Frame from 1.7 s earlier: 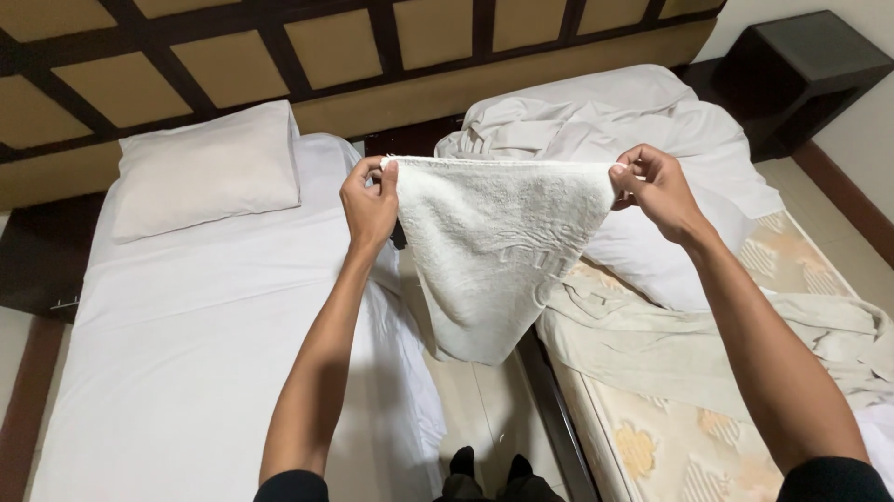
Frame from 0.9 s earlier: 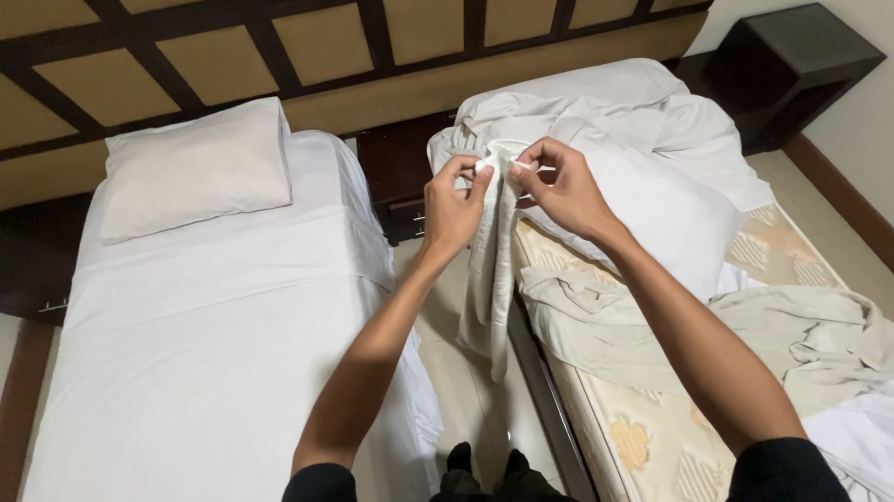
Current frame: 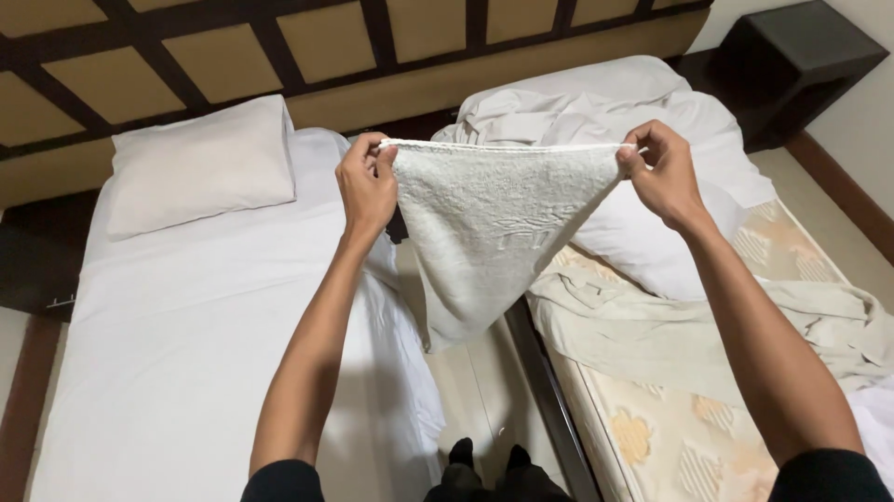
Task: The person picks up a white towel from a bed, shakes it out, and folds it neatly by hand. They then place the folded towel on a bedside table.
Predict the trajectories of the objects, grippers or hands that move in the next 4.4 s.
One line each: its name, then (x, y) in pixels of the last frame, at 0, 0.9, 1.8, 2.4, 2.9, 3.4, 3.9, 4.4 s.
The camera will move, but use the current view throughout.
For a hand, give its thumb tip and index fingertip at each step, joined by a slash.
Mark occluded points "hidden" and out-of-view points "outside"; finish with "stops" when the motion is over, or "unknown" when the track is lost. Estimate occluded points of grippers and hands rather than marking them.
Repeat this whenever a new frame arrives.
white towel: (489, 230) (508, 245) (662, 336) (730, 345) (756, 359) (737, 365) (713, 366) (669, 367)
left hand: (392, 145)/(389, 146) (420, 144)/(417, 138) (649, 187)/(650, 180) (856, 184)/(855, 178) outside (872, 262)/(873, 258) (840, 271)/(839, 269) (763, 282)/(763, 282)
right hand: (619, 147)/(625, 151) (656, 193)/(663, 196) outside outside outside outside outside (839, 400)/(840, 408)

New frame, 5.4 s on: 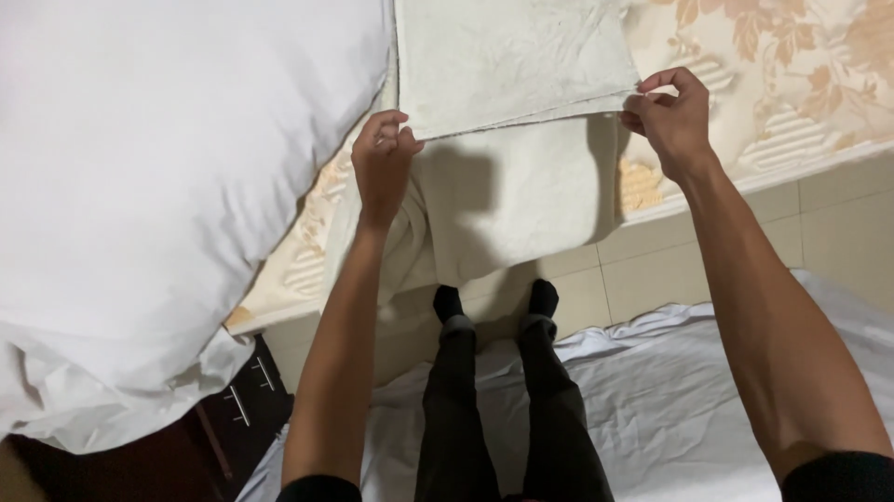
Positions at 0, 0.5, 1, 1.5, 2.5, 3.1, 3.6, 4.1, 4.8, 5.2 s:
white towel: (514, 119) (517, 143) (511, 132) (511, 132) (518, 55) (522, 37) (522, 37) (514, 45) (522, 44) (535, 122)
left hand: (407, 130)/(408, 119) (422, 165)/(406, 155) (419, 141)/(402, 132) (412, 4)/outside outside outside outside outside outside (426, 44)/(436, 18)
right hand: (631, 99)/(643, 89) (630, 136)/(635, 130) (639, 127)/(644, 118) outside outside outside outside outside outside (700, 29)/(709, 16)

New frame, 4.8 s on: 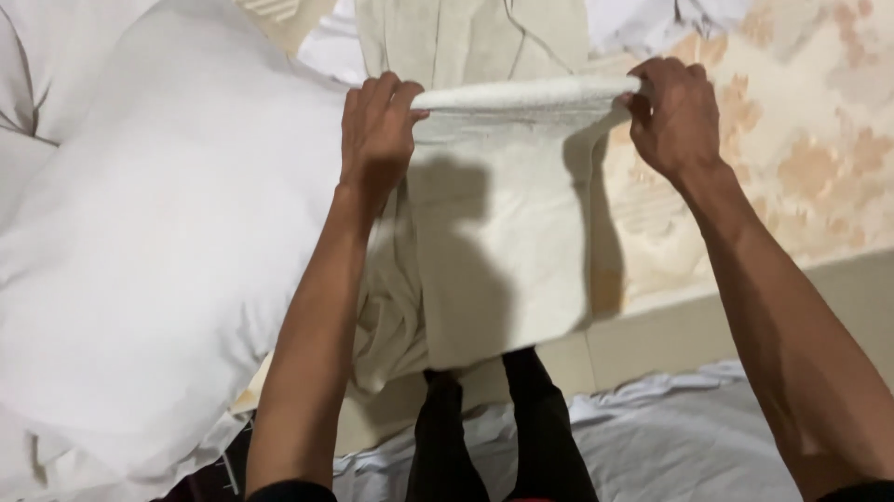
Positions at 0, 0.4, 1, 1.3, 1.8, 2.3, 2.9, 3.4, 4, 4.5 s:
white towel: (506, 209) (516, 277) (512, 304) (501, 301) (502, 286) (512, 277) (523, 263) (537, 222) (522, 216) (522, 216)
left hand: (417, 113)/(417, 91) (427, 223)/(435, 207) (440, 330)/(446, 324) (443, 353)/(447, 343) (434, 287)/(424, 267) (436, 226)/(420, 228) (436, 202)/(419, 199) (453, 117)/(436, 116) (466, 106)/(439, 81) (486, 151)/(473, 112)
right hand: (629, 97)/(636, 85) (650, 206)/(655, 198) (627, 298)/(627, 287) (598, 337)/(597, 323) (603, 291)/(608, 274) (590, 204)/(595, 212) (612, 180)/(616, 184) (643, 97)/(644, 105) (629, 87)/(658, 64) (569, 138)/(592, 94)

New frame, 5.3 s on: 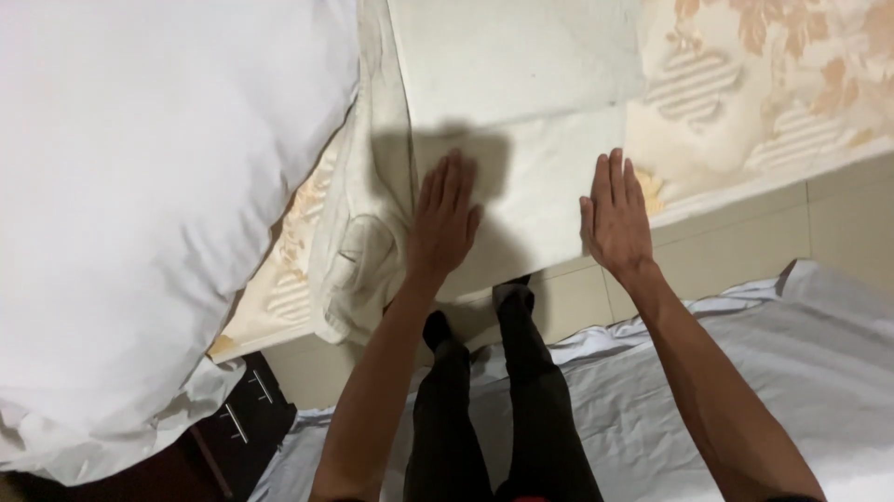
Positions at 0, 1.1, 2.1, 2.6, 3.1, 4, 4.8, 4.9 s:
white towel: (520, 125) (520, 125) (500, 102) (488, 24) outside (533, 117) (515, 130) (515, 122)
left hand: (481, 197)/(465, 153) (436, 111)/(421, 67) outside outside outside (391, 40)/(397, 6) (433, 218)/(436, 200) (438, 227)/(439, 201)
right hand: (583, 199)/(606, 159) (602, 87)/(619, 31) outside outside outside outside (647, 189)/(630, 164) (641, 192)/(622, 163)

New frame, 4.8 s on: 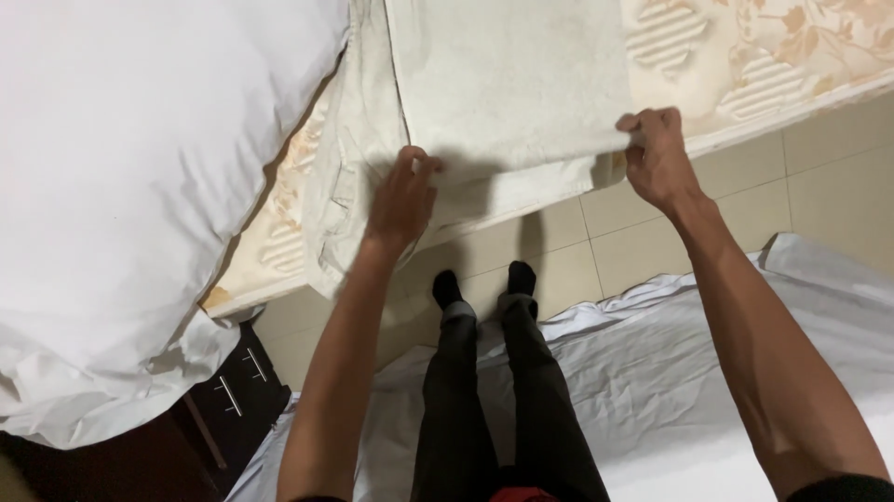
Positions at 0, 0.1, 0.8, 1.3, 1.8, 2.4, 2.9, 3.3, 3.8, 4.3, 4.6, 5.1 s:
white towel: (510, 91) (510, 82) (504, 63) (506, 59) (512, 60) (515, 46) (516, 48) (512, 40) (505, 20) (501, 41) stops
left hand: (430, 182)/(433, 161) (435, 193)/(435, 165) (419, 43)/(379, 22) outside/(391, 26) outside/(410, 17) outside outside outside outside outside outside outside
right hand: (642, 151)/(624, 126) (635, 157)/(616, 127) outside outside outside outside outside outside outside outside outside outside

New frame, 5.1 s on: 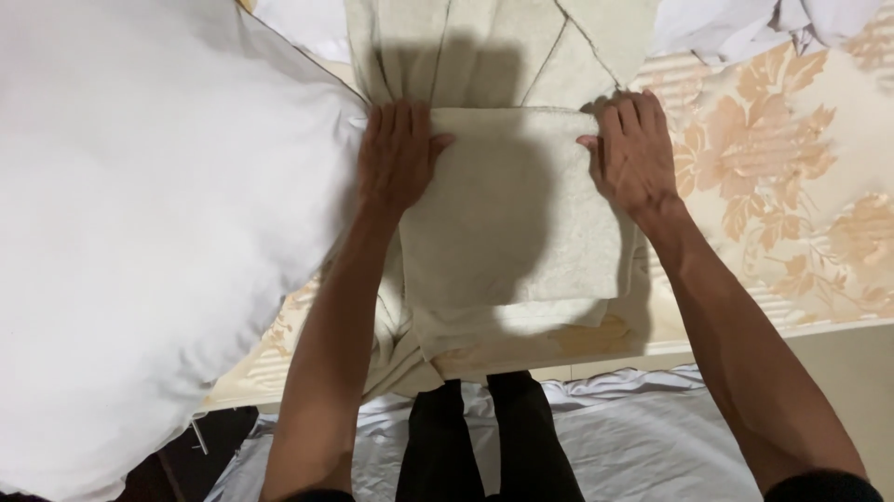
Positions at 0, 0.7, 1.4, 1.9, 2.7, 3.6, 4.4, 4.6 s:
left hand: (454, 134)/(425, 109) (454, 153)/(429, 107) (463, 279)/(447, 239) (468, 356)/(460, 302) (445, 299)/(451, 278) (445, 301)/(458, 289) (443, 298)/(464, 278) (434, 322)/(465, 314)
right hand: (578, 134)/(593, 107) (566, 158)/(578, 106) (535, 260)/(549, 219) (531, 338)/(561, 285) (566, 307)/(556, 277) (573, 287)/(570, 283) (613, 309)/(592, 284) (642, 325)/(619, 300)

